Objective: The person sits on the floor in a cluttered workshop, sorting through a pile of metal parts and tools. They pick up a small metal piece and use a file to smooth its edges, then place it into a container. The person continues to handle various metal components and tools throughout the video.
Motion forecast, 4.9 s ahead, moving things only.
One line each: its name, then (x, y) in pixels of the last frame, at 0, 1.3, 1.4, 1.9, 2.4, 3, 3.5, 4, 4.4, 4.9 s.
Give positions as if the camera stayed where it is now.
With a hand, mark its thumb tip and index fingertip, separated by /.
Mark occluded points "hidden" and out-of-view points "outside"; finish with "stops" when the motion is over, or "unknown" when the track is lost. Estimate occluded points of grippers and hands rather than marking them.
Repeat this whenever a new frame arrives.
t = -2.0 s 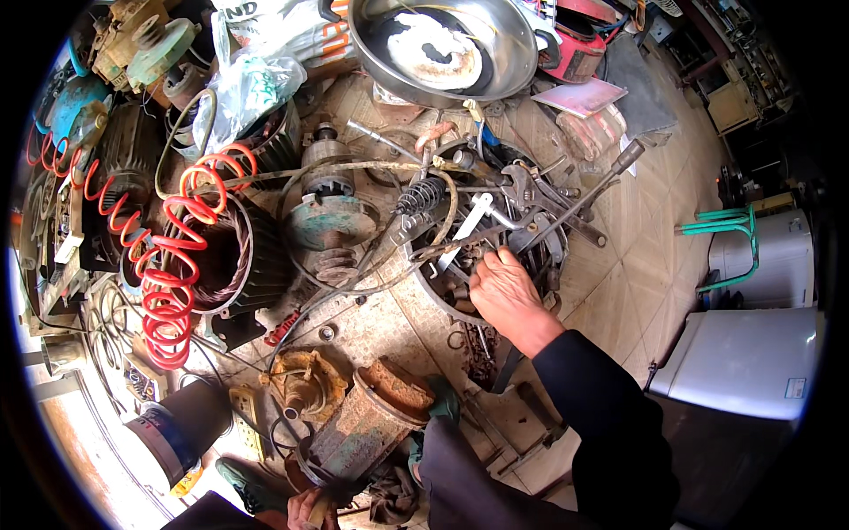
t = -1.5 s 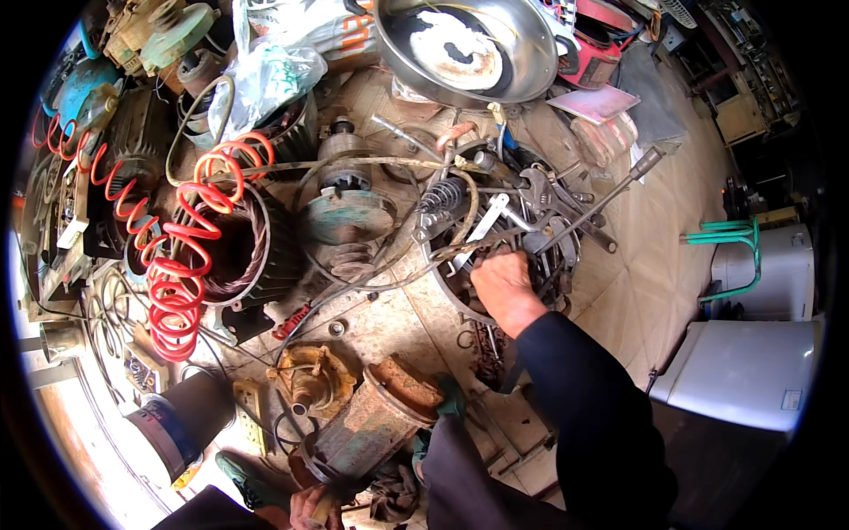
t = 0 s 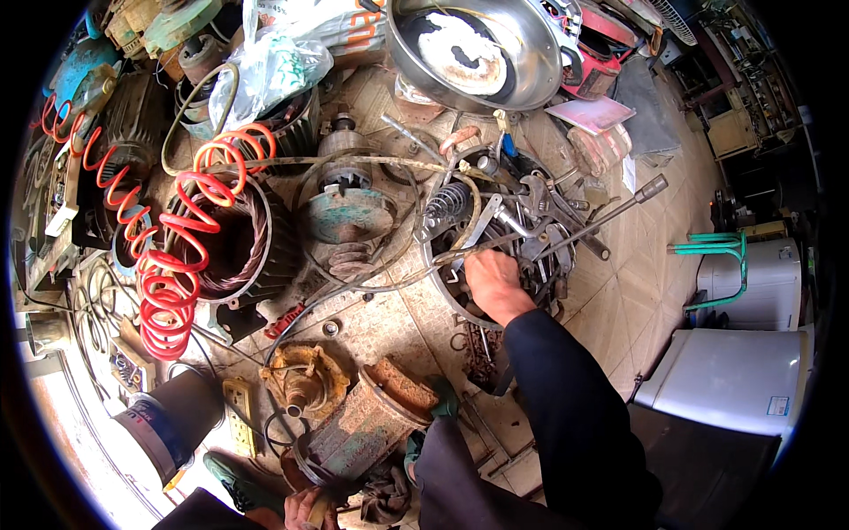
small silver wrench: hidden hidden hidden hidden (531, 281) (516, 288) (507, 307) hidden hidden hidden
right hand: (476, 269)/(477, 273) (470, 265)/(473, 269) (473, 267)/(474, 271) (488, 282)/(487, 274) (537, 295)/(532, 304) (525, 309)/(517, 300) (517, 316)/(512, 308) (491, 286)/(491, 277) (481, 296)/(480, 287) (523, 301)/(530, 299)

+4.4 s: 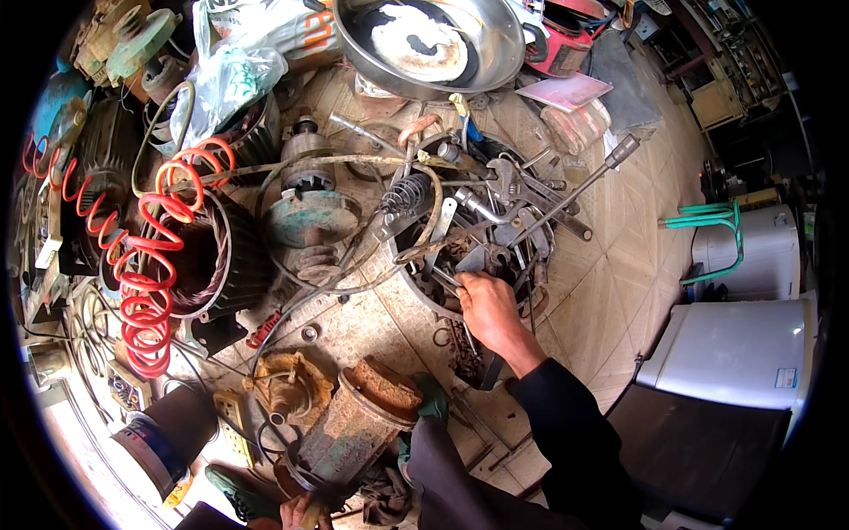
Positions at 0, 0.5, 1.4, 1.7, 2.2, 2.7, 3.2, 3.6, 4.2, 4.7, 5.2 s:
long T-handle socket wrench: (578, 191) (578, 191) (578, 191) (578, 191) (564, 226) (531, 329) (510, 365) stops
flat shiny spanner: (442, 228) (442, 228) (442, 228) (442, 228) (442, 228) (442, 228) (442, 228) (442, 228) (442, 228) (442, 228) (478, 231)
long rusty flat file: (448, 240) (448, 240) (448, 240) (448, 240) (459, 256) (449, 260) stops
right hand: (459, 289)/(457, 280) (502, 291)/(510, 288) (462, 271)/(456, 260) (465, 281)/(460, 266) (458, 280)/(460, 268) (455, 273)/(456, 269) (465, 394)/(470, 383) (458, 280)/(457, 254) (452, 277)/(435, 264) (506, 265)/(509, 260) (449, 252)/(444, 248)

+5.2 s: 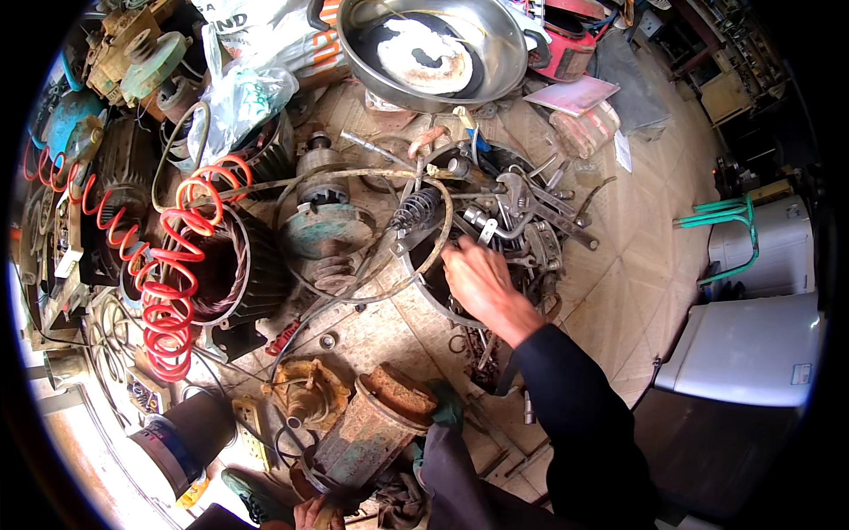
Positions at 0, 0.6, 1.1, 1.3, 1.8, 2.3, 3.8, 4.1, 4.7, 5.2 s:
brass-colored tubular part: (325, 515) (326, 516) (323, 513) hidden hidden hidden (338, 517) (339, 519) stops
flat shiny spanner: (484, 238) (478, 263) (474, 280) hidden hidden hidden hidden hidden hidden hidden
coil spring shock absorber: (417, 208) (417, 208) (417, 208) (417, 208) (428, 243) (443, 295) (432, 321) stops
beige hose with blue valve: (430, 179) (430, 179) (430, 179) (430, 179) (426, 201) (427, 255) (410, 286) stops
large adjustable wrench: (533, 205) (533, 205) (533, 205) (533, 205) (542, 216) (539, 238) hidden hidden hidden hidden
right hand: (459, 260)/(455, 257) (518, 293)/(513, 284) (495, 253)/(498, 232) (452, 232)/(455, 188) (460, 237)/(451, 216) (474, 279)/(467, 265) (436, 249)/(429, 247) (440, 253)/(437, 242) (441, 257)/(444, 245) (436, 253)/(436, 246)

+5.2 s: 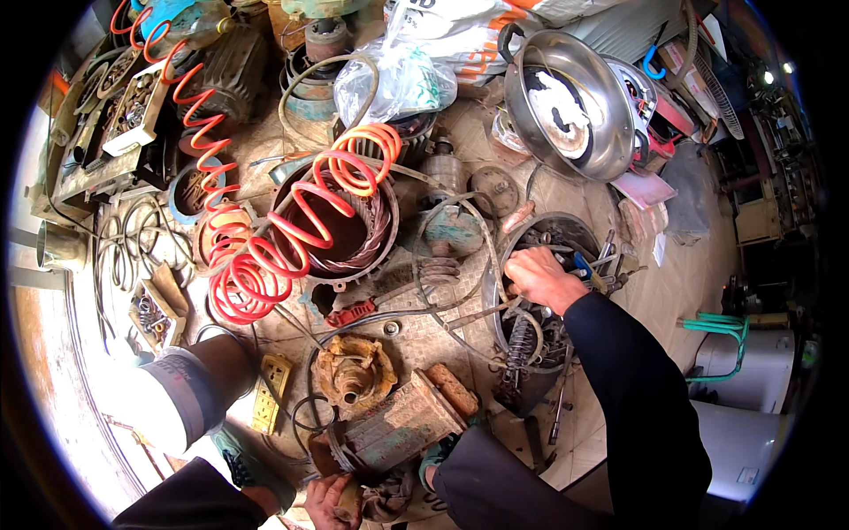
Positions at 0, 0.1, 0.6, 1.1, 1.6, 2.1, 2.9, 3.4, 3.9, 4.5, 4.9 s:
long silver ring wrench: hidden hidden hidden hidden (592, 259) outside outside outside (400, 482) hidden hidden
brass-colored tubular part: (350, 498) (348, 496) (345, 497) (348, 502) (345, 494) (351, 462) (360, 461) (365, 467) (375, 471) stops
left hand: (352, 494)/(344, 475) (352, 494)/(344, 477) (354, 491)/(346, 477) (354, 496)/(346, 478) (354, 490)/(343, 472) (358, 466)/(349, 455) (363, 468)/(355, 452) (364, 473)/(355, 455) (366, 479)/(357, 458) stops
right hand: (514, 283)/(517, 278) (514, 282)/(517, 279) (513, 283)/(518, 278) (519, 286)/(521, 284) (664, 234)/(653, 229) unknown

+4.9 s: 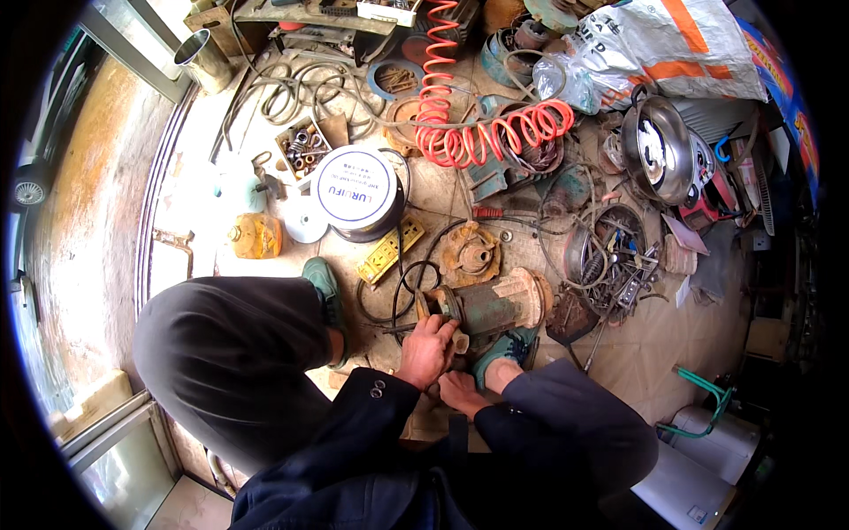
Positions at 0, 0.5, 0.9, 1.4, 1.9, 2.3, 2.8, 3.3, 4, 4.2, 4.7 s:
long silver ring wrench: hidden hidden hidden (486, 369) (481, 360) (470, 351) (477, 351) (482, 352) (492, 354) (497, 357) (499, 349)
left hand: (449, 346)/(454, 323) (447, 349)/(455, 321) (451, 343)/(457, 319) (447, 339)/(451, 317) (446, 341)/(450, 316) (450, 339)/(453, 318) (443, 345)/(441, 331) (468, 332)/(480, 339) (474, 331)/(479, 344) stops
right hand: (442, 385)/(444, 387) (433, 380)/(436, 382) (516, 387)/(514, 386) (512, 386)/(514, 380) (500, 378)/(506, 377) (481, 363)/(484, 363) (479, 353)/(481, 353) (489, 357)/(494, 354) (499, 361)/(497, 356) (503, 360)/(499, 356) (507, 359)/(505, 347)

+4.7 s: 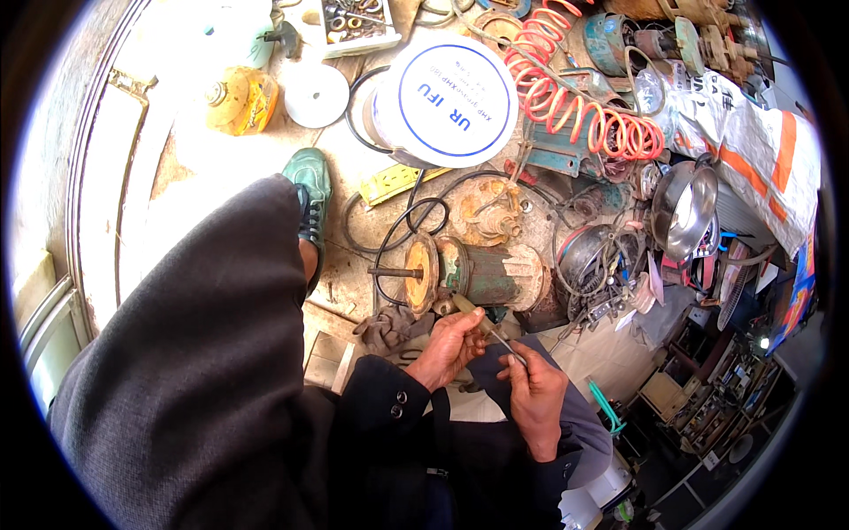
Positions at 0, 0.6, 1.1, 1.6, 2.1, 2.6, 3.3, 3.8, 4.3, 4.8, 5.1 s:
right hand: (511, 359)/(511, 345) (510, 355)/(511, 343) (516, 346)/(513, 342) (523, 341)/(513, 346) (513, 352)/(509, 339) (511, 357)/(504, 339) (502, 358)/(498, 337) (495, 368)/(494, 342) (505, 356)/(503, 335) (503, 362)/(505, 356) (505, 356)/(504, 353)

